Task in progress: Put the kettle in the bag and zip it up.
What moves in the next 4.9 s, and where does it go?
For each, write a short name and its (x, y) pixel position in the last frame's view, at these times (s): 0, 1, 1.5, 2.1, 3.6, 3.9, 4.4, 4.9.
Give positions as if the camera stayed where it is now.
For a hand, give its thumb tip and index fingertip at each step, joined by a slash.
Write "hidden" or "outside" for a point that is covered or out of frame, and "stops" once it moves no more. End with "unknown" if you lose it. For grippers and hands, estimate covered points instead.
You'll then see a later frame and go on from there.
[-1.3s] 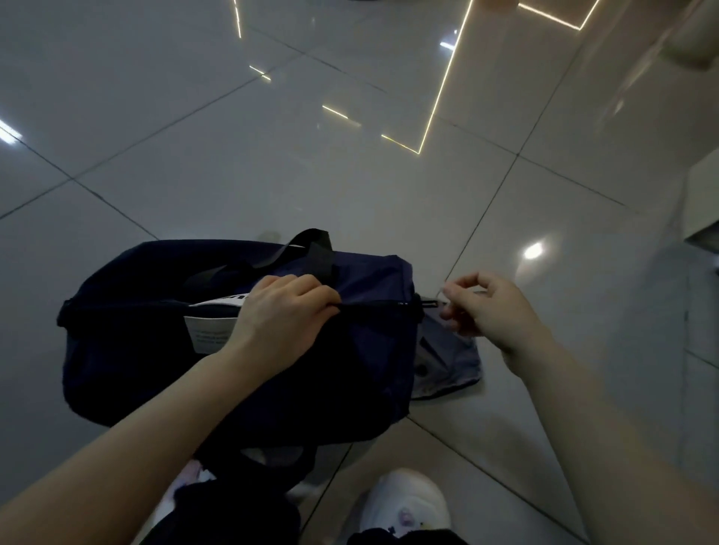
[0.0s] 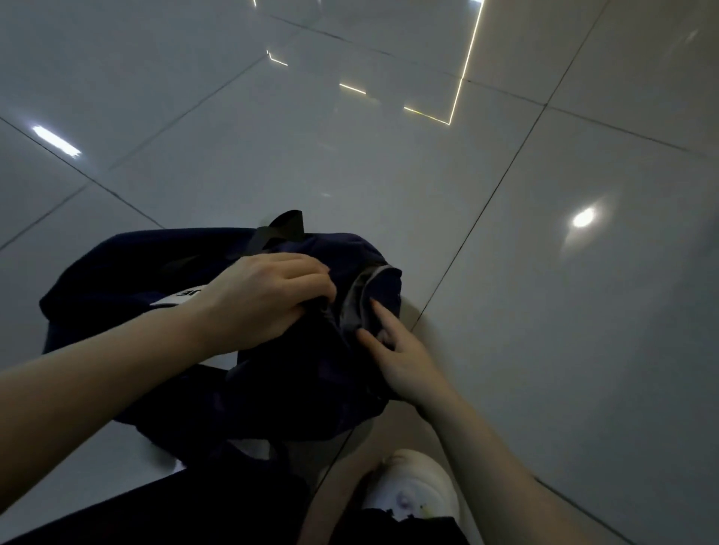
navy duffel bag with white label: (222, 343) (228, 337) (223, 336) (215, 329) (237, 333) (232, 332) (224, 324) (223, 324)
left hand: (316, 294)/(329, 298) (353, 326)/(361, 323) (353, 302)/(359, 310) (356, 303)/(367, 264) (405, 298)/(419, 294) (395, 303)/(402, 304) (367, 276)/(374, 285) (369, 292)/(375, 301)
right hand: (356, 324)/(365, 291) (411, 302)/(407, 288) (386, 281)/(375, 276) (399, 260)/(394, 263) (412, 326)/(406, 332) (416, 332)/(412, 335) (409, 374)/(405, 364) (415, 378)/(412, 368)

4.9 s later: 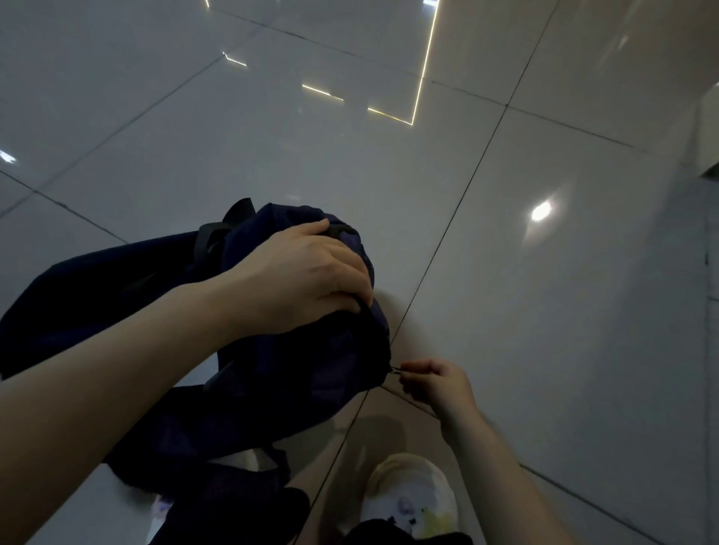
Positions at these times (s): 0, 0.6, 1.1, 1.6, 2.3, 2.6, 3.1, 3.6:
navy duffel bag with white label: (202, 343) (201, 353) (228, 341) (317, 291) (569, 344) (653, 384) (648, 384) (701, 304)
left hand: (361, 299)/(366, 308) (257, 317)/(261, 287) (120, 359)/(28, 338) (206, 243)/(147, 229) (579, 379)/(531, 282) (640, 418)/(575, 325) (636, 450)/(553, 358) (687, 371)/(628, 300)
right hand: (405, 380)/(401, 371) (380, 287)/(381, 274) (267, 273)/(280, 232) (395, 245)/(421, 261) (698, 388)/(682, 410) outside (675, 482)/(704, 464) outside

